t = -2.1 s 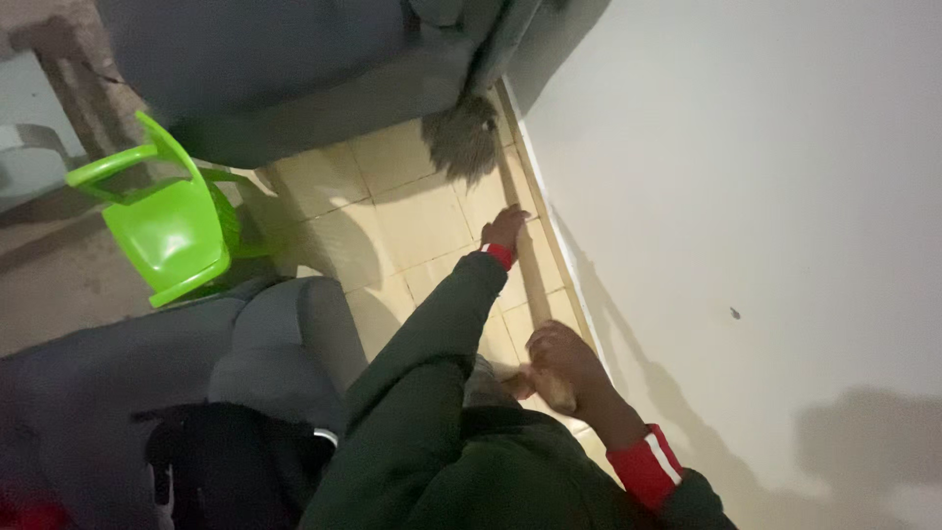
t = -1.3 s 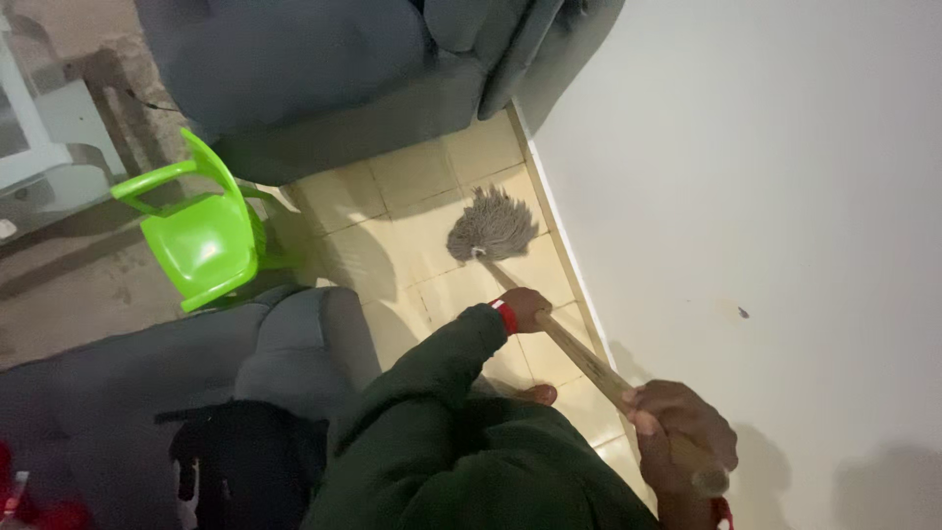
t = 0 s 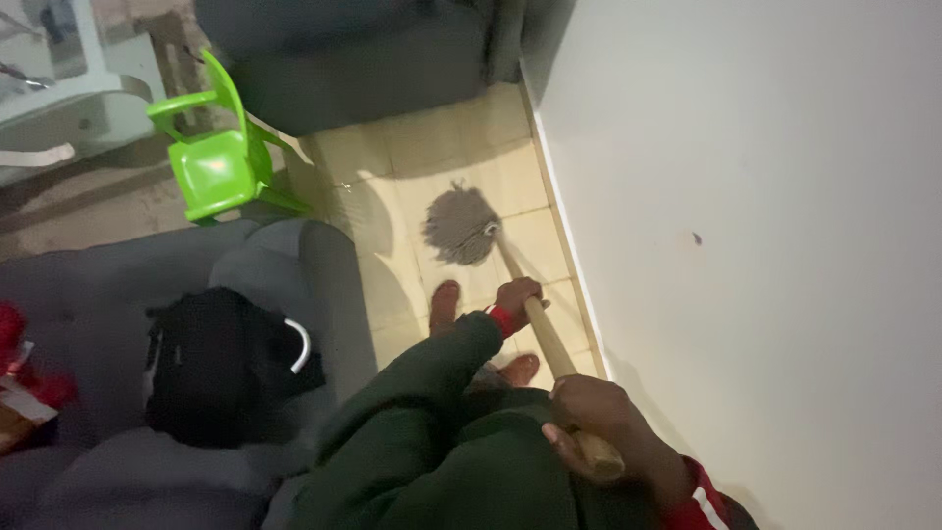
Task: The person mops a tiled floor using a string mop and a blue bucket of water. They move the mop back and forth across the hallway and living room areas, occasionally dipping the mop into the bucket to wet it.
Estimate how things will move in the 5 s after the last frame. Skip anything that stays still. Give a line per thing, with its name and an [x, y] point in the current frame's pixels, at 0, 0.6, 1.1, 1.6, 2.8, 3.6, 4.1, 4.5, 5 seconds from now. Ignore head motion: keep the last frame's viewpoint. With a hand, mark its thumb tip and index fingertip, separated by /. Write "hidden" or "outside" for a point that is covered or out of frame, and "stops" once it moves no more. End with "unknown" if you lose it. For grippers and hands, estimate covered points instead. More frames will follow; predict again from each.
string mop with wooden handle: [512, 265] [497, 293] [411, 298] [464, 376] [422, 460] outside outside outside outside
left hand: [549, 304]/[538, 300] [538, 337]/[539, 327] [471, 324]/[472, 322] [525, 371]/[520, 370] [475, 435]/[475, 430] [601, 501]/[592, 493] outside outside outside
right hand: [547, 430]/[564, 432] [566, 417]/[566, 433] [487, 427]/[493, 436] outside outside outside outside outside outside

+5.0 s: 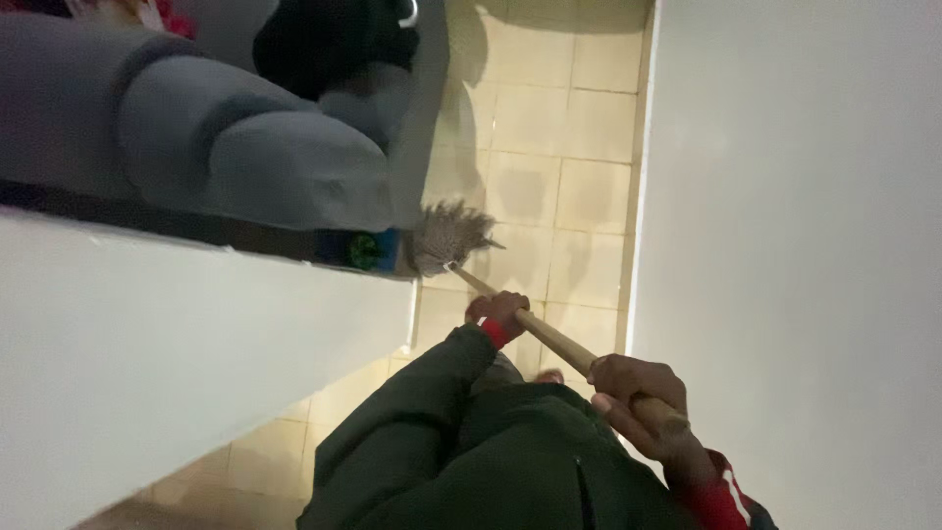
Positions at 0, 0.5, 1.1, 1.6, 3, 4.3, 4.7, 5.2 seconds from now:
string mop with wooden handle: [481, 287] [603, 338] [516, 349] [454, 375] [569, 492] outside outside [654, 419]
left hand: [532, 314]/[529, 313] [627, 378]/[626, 372] [547, 381]/[544, 373] [512, 389]/[501, 385] [599, 501]/[596, 488] outside outside [613, 433]/[612, 430]
right hand: [596, 398]/[613, 409] [678, 518]/outside [589, 524]/outside outside outside outside outside outside

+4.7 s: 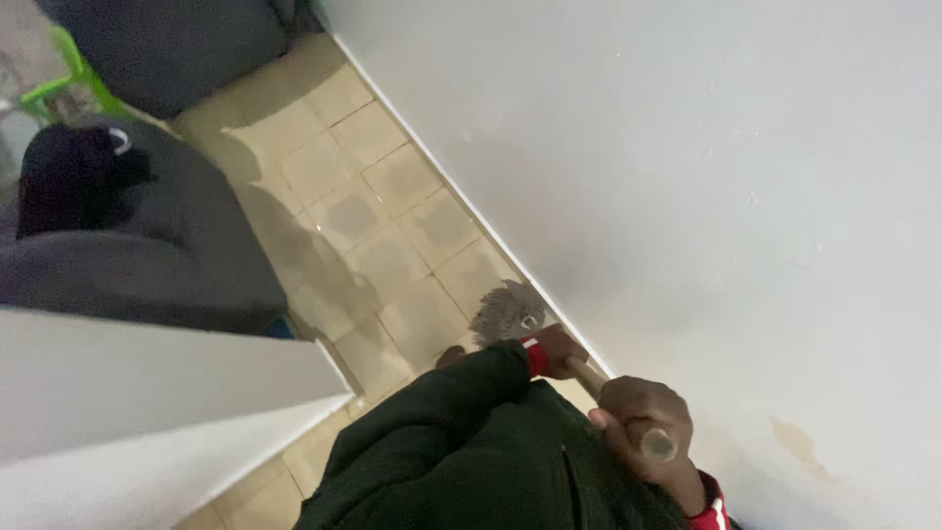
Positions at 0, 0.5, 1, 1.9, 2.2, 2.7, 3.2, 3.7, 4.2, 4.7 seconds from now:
string mop with wooden handle: [539, 331] [467, 232] [427, 203] [571, 430] [586, 525] [532, 442] [427, 302] [394, 362] [506, 433] [421, 472]
left hand: [578, 373]/[571, 368] [494, 286]/[492, 286] [427, 229]/[443, 245] [541, 478]/[576, 461] outside [504, 498]/[509, 486] [457, 359]/[457, 350] [453, 392]/[442, 391] [554, 466]/[546, 455] [503, 482]/[496, 468]
right hand: [590, 412]/[611, 413] [495, 317]/[504, 321] [416, 280]/[427, 269] outside outside outside [407, 388]/[436, 390] [427, 476]/[446, 476] outside outside

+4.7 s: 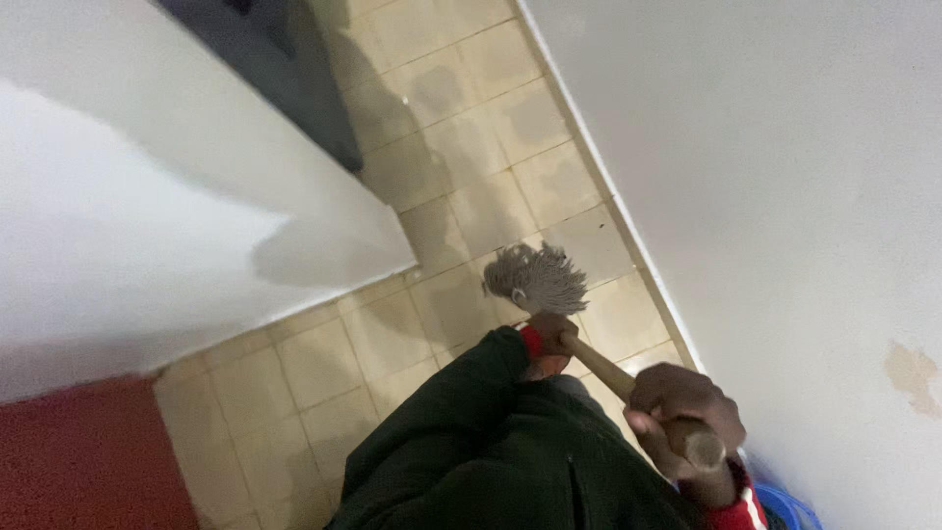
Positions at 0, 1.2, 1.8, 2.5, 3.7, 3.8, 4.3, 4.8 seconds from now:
string mop with wooden handle: [536, 311] [630, 372] [571, 419] [476, 492] outside outside outside outside
left hand: [577, 354]/[571, 342] [655, 387]/[644, 378] [622, 423]/[616, 410] [539, 443]/[525, 444] outside outside/[673, 525] [599, 522]/[591, 516] outside
right hand: [631, 405]/[660, 404] outside outside outside outside outside outside outside

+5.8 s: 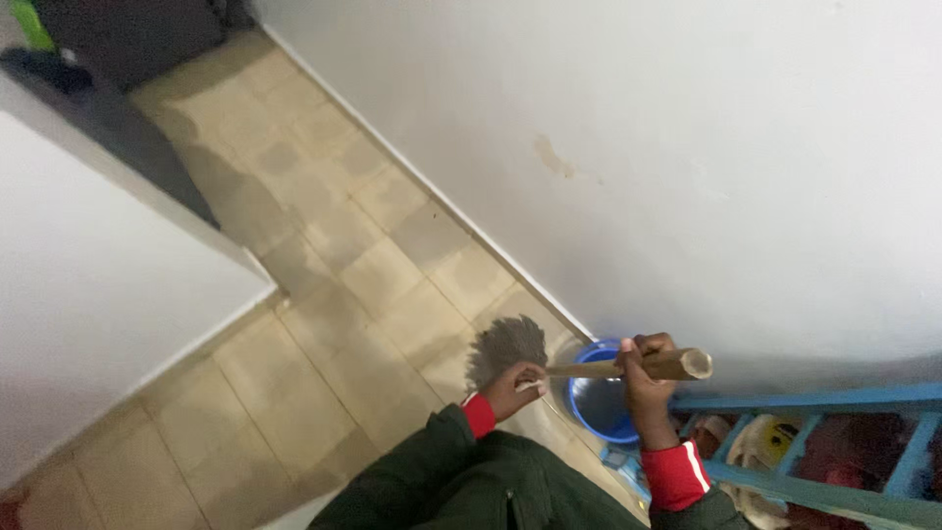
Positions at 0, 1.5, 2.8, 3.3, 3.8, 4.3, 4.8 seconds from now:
string mop with wooden handle: [556, 371] [645, 303] [528, 271] [503, 295] [531, 312] [540, 323] [529, 246]
left hand: [544, 390]/[543, 375] [645, 298]/[668, 276] [491, 322]/[498, 322] [452, 345]/[461, 352] [459, 342]/[468, 343] [473, 348]/[484, 350] [460, 294]/[465, 299]
right hand: [627, 343]/[640, 352] [637, 291]/[642, 300] [456, 209]/[472, 221] [410, 245]/[400, 259] [453, 202]/[439, 210] [476, 207]/[470, 210] [454, 177]/[452, 190]

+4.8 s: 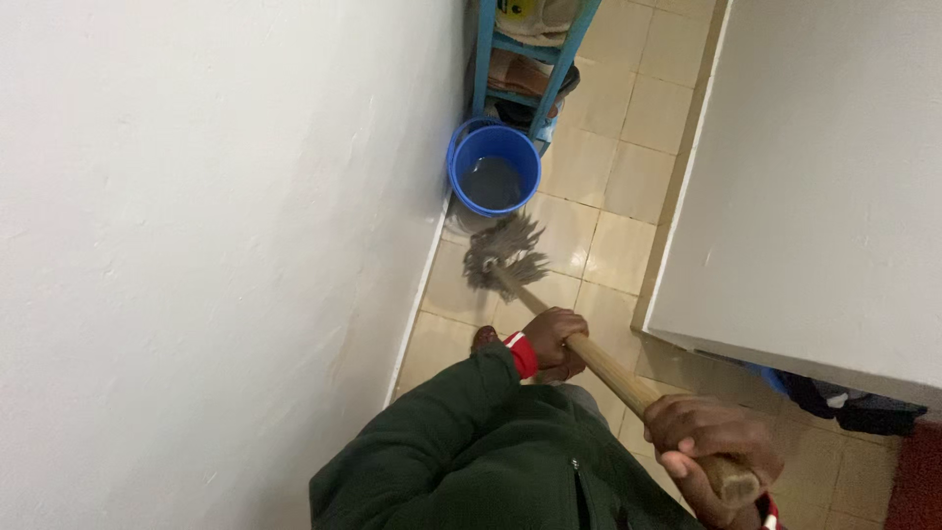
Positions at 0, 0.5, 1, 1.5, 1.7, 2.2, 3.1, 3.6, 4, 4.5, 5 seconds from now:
string mop with wooden handle: [531, 302] [496, 291] [524, 274] [614, 253] [633, 241] [716, 236] [747, 242] [702, 151] [719, 177] [724, 326] [718, 300]
left hand: [574, 349]/[581, 341] [546, 317]/[545, 314] [552, 316]/[560, 310] [610, 304]/[619, 292] [628, 289]/[635, 276] [689, 319]/[718, 287] [704, 309]/[720, 305] [657, 219]/[677, 203] [660, 248]/[691, 228] [662, 402]/[669, 398] [658, 378]/[654, 369]
right hand: [673, 444]/[692, 433] [610, 429]/[632, 437] [645, 430]/[667, 451] [634, 400]/[655, 415] [637, 363]/[652, 370] [719, 334]/[730, 336] [879, 368]/[879, 397] [678, 229]/[689, 230] [713, 275]/[726, 281] [875, 436]/[865, 479] [871, 428]/[862, 458]

